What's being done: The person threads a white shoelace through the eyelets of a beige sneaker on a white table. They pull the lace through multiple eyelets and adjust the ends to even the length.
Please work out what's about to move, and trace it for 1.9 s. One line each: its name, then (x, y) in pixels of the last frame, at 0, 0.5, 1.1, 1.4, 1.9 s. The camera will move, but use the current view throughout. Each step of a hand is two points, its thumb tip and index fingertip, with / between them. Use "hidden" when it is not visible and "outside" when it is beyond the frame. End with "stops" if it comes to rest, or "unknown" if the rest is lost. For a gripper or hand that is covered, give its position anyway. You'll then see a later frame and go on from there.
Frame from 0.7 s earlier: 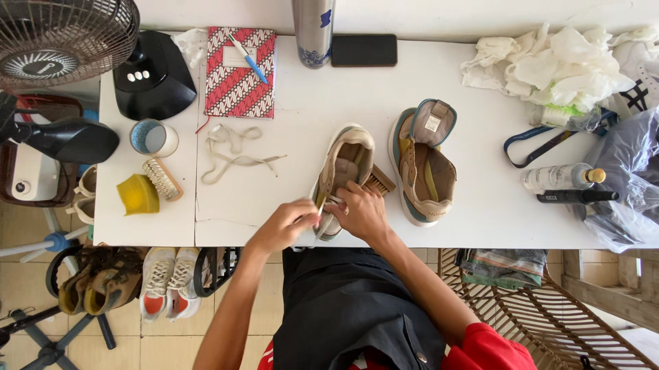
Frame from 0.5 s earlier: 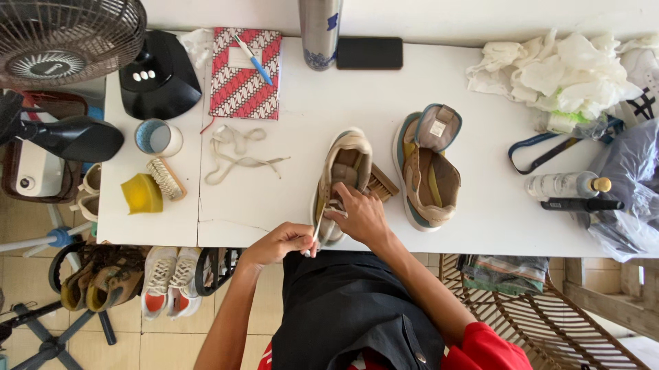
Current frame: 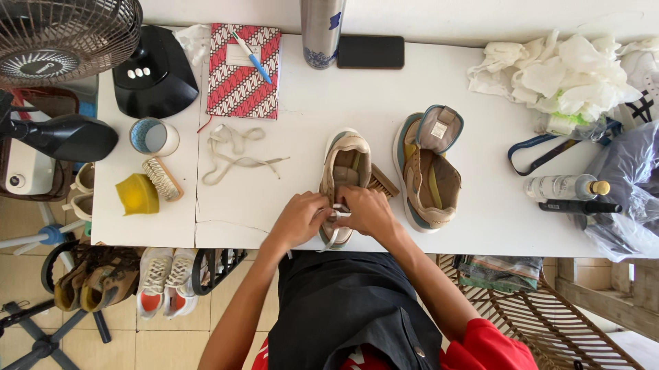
white shoelace: (336, 214) (332, 219) (320, 216) (339, 232) (329, 214)
left hand: (331, 212)/(324, 218) (319, 212)/(318, 222) (326, 221)/(313, 220) (351, 250)/(347, 218) (282, 198)/(277, 200)
right hand: (334, 225)/(344, 204) (333, 235)/(346, 216) (334, 232)/(329, 229) (356, 253)/(341, 248) (368, 223)/(367, 224)

